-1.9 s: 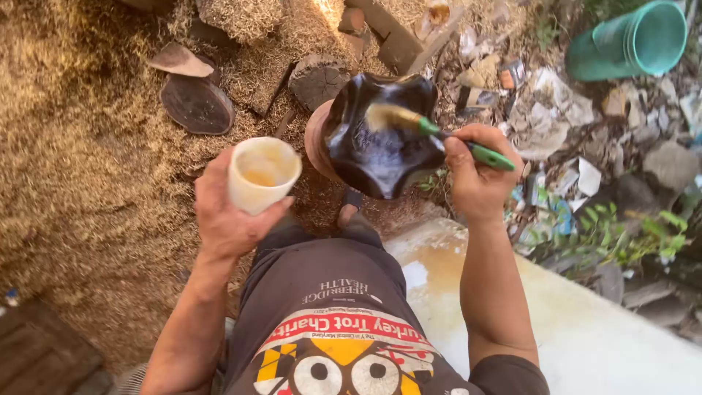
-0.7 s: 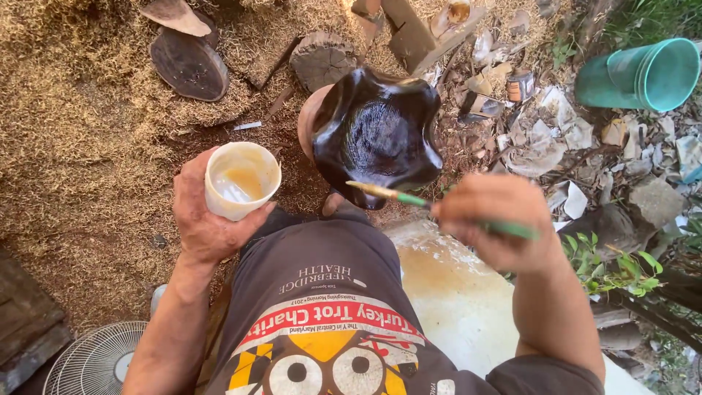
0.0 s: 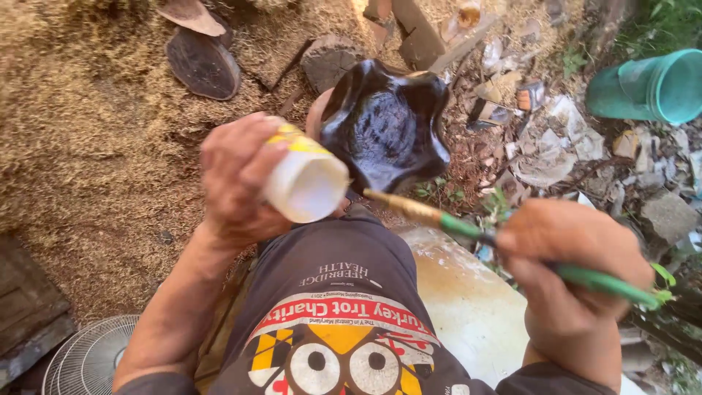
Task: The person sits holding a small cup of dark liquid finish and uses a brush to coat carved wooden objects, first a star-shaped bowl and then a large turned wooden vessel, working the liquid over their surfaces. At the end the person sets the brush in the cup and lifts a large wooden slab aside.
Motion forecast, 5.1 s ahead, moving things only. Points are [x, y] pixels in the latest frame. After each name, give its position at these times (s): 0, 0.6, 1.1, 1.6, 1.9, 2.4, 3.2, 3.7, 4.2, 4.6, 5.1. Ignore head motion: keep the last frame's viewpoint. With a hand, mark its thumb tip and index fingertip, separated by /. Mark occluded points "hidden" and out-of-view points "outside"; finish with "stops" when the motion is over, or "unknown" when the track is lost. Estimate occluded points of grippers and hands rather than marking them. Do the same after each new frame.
white plastic cup with yellow label: [298, 176] [357, 169] [238, 129] [243, 154] [242, 160] [240, 166] [206, 140] [210, 123] [197, 113] [217, 117] [202, 116]
green-handled paintbrush: [499, 241] [482, 193] [487, 125] [461, 172] [437, 160] [489, 178] [416, 239] [469, 247] [409, 241] [394, 249] [412, 272]
left hand: [334, 197]/[286, 143] [374, 196]/[346, 126] [263, 147]/[209, 99] [275, 173]/[216, 125] [271, 177]/[213, 133] [274, 185]/[214, 142] [241, 167]/[190, 112] [240, 160]/[194, 93] [227, 156]/[161, 87] [237, 149]/[195, 95] [231, 150]/[185, 93]
right hand: [489, 256]/[491, 242] [495, 193]/[490, 186] [493, 145]/[487, 136] [467, 174]/[466, 174] [438, 184]/[432, 175] [490, 175]/[491, 178] [408, 256]/[413, 260] [472, 271]/[483, 266] [398, 262]/[411, 262] [383, 265]/[395, 267] [419, 301]/[428, 291]

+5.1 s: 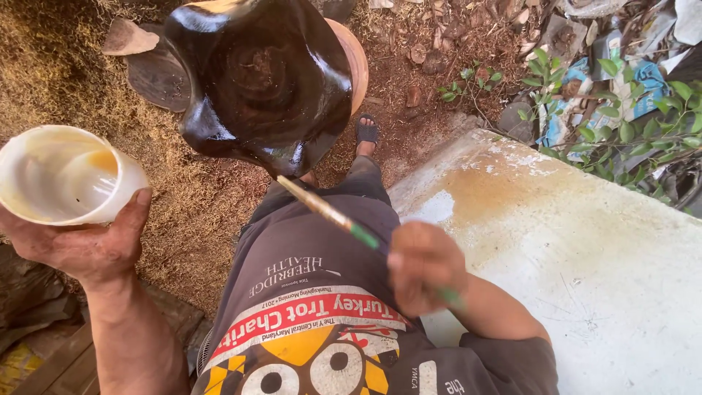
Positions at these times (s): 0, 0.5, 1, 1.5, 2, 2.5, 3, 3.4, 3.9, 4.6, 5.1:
white plastic cup with yellow label: [68, 178] [70, 172] [66, 156] [28, 96] outside outside [16, 40] [96, 70] [75, 89] [63, 97] [67, 98]
green-handled paintbrush: [371, 240] [390, 175] [356, 240] [230, 250] [179, 240] [251, 248] [227, 230] [274, 267] [189, 239] [258, 208] [250, 161]
left hand: [138, 187]/[17, 172] [144, 180]/[10, 155] [139, 167]/[16, 146] [92, 129]/outside [58, 100]/outside [47, 96]/outside [77, 80]/outside [138, 94]/[69, 41] [120, 113]/[44, 58] [121, 114]/[14, 66] [130, 111]/[15, 60]
right hand: [392, 269]/[394, 256] [414, 193]/[417, 187] [360, 272]/[341, 265] [238, 269]/[218, 267] [180, 256]/[160, 261] [253, 276]/[257, 273] [211, 254]/[200, 256] [280, 279]/[266, 287] [197, 260]/[174, 249] [260, 238]/[249, 224] [266, 193]/[241, 182]

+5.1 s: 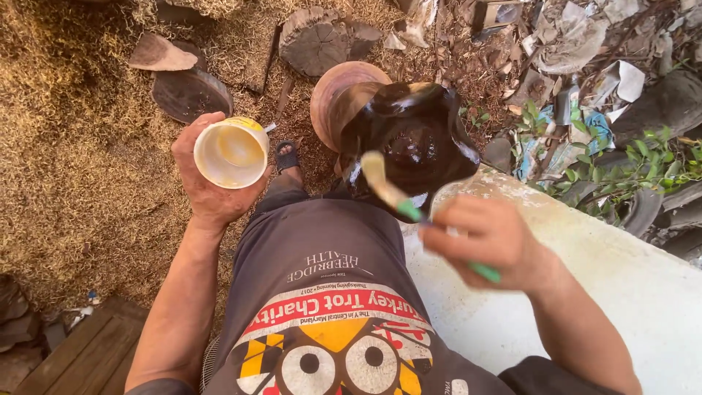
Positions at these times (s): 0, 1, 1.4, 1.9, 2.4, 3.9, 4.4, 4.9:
white plastic cup with yellow label: [233, 151] [287, 175] [292, 157] [260, 103] [193, 116] [190, 140] [208, 132] [217, 128]
green-handled paintbrush: [426, 219] [334, 228] [368, 204] [420, 168] [329, 204] [348, 175] [429, 173] [425, 173]
left hand: [269, 160]/[211, 124] [305, 185]/[273, 155] [312, 169]/[293, 135] [280, 119]/[235, 63] [217, 133]/[156, 89] [214, 154]/[158, 114] [232, 148]/[181, 105] [239, 142]/[189, 103]
right hand: [435, 242]/[425, 236] [321, 231]/[319, 226] [359, 203]/[363, 201] [425, 173]/[424, 172] [332, 225]/[317, 216] [336, 148]/[355, 173] [424, 146]/[434, 163] [446, 163]/[454, 172]

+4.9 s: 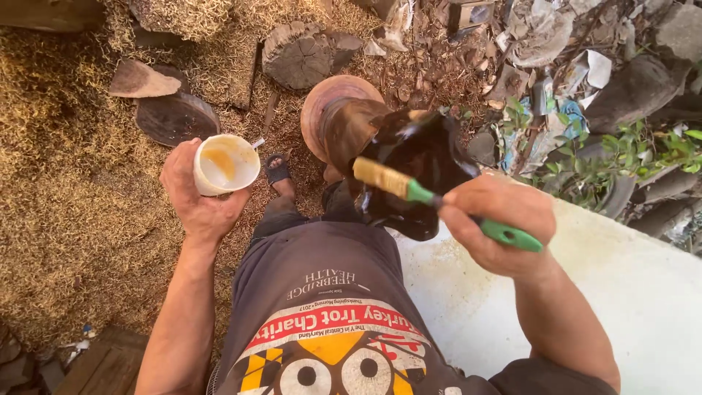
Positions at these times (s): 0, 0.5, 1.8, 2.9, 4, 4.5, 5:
white plastic cup with yellow label: [226, 165] [241, 160] [241, 156] [262, 259] [463, 320] [519, 255] [540, 237]
green-handled paintbrush: [441, 203] [528, 129] [533, 152] [567, 164] [528, 53] [693, 81] [652, 227]
left hand: [247, 174]/[199, 144] [265, 171]/[214, 140] [272, 165]/[224, 138] [293, 241]/[239, 297] [473, 282]/[448, 346] [531, 245]/[506, 260] [549, 223]/[551, 237]
right hand: [461, 193]/[468, 201] [525, 121]/[535, 136] [570, 148]/[564, 153] [576, 148]/[577, 160] [538, 50]/[534, 42] outside [651, 246]/[637, 239]

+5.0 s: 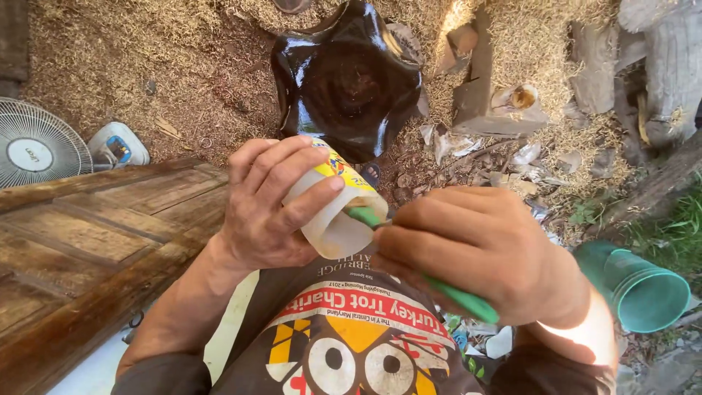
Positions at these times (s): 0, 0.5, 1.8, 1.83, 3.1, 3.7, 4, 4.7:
white plastic cup with yellow label: [332, 201] [304, 163] [196, 154] [195, 155] [265, 150] [297, 132] [296, 105] [321, 14]
green-handled paintbrush: [404, 247] [514, 172] [436, 210] [442, 217] [379, 202] [432, 59] [412, 40] [430, 89]
left hand: [353, 223]/[339, 183] [329, 194]/[278, 127] [243, 176]/[166, 131] [243, 176]/[166, 131] [286, 156]/[250, 137] [317, 129]/[281, 135] [315, 96]/[280, 109] [346, 23]/outside
right hand: [383, 271]/[383, 236] [543, 183]/[543, 174] [438, 225]/[440, 215] [444, 227]/[445, 217] [382, 228]/[385, 210] [452, 64]/[448, 59] [436, 51]/[433, 44] [426, 116]/[453, 106]

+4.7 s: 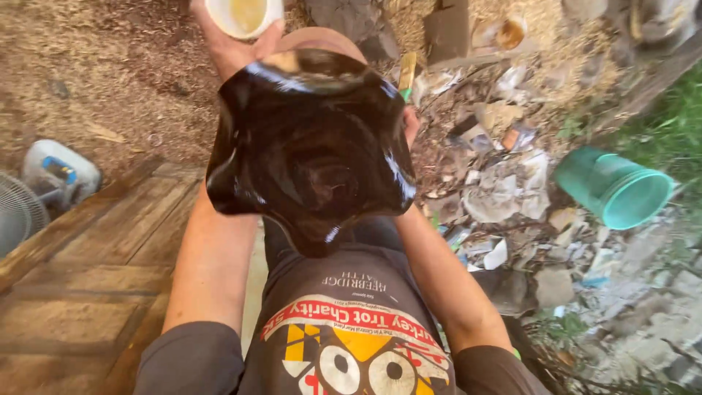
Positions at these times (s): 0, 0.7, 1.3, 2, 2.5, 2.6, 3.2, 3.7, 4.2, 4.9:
white plastic cup with yellow label: [244, 13] [178, 114] [177, 167] [186, 180] [182, 197] [182, 197] [159, 200] [157, 161] [63, 62] [40, 42]
green-handled paintbrush: [407, 93] [527, 271] [393, 274] [483, 268] [435, 330] [481, 259] [546, 188] [420, 277] [322, 280] [29, 382]
left hand: [280, 19]/outside [214, 116]/[141, 112] [211, 165]/[144, 164] [219, 177]/[151, 175] [213, 189]/[148, 194] [213, 190]/[151, 192] [196, 195]/[127, 198] [195, 157]/[117, 159] [115, 78]/[33, 38] [84, 81]/outside
right hand: [407, 130]/[436, 108] [554, 298]/[543, 298] [390, 300]/[390, 296] [501, 271]/[490, 259] [445, 352]/[437, 341] [510, 269]/[498, 267] [558, 219]/[551, 203] [436, 310]/[431, 289] [333, 320]/[326, 294] [27, 381]/[38, 380]

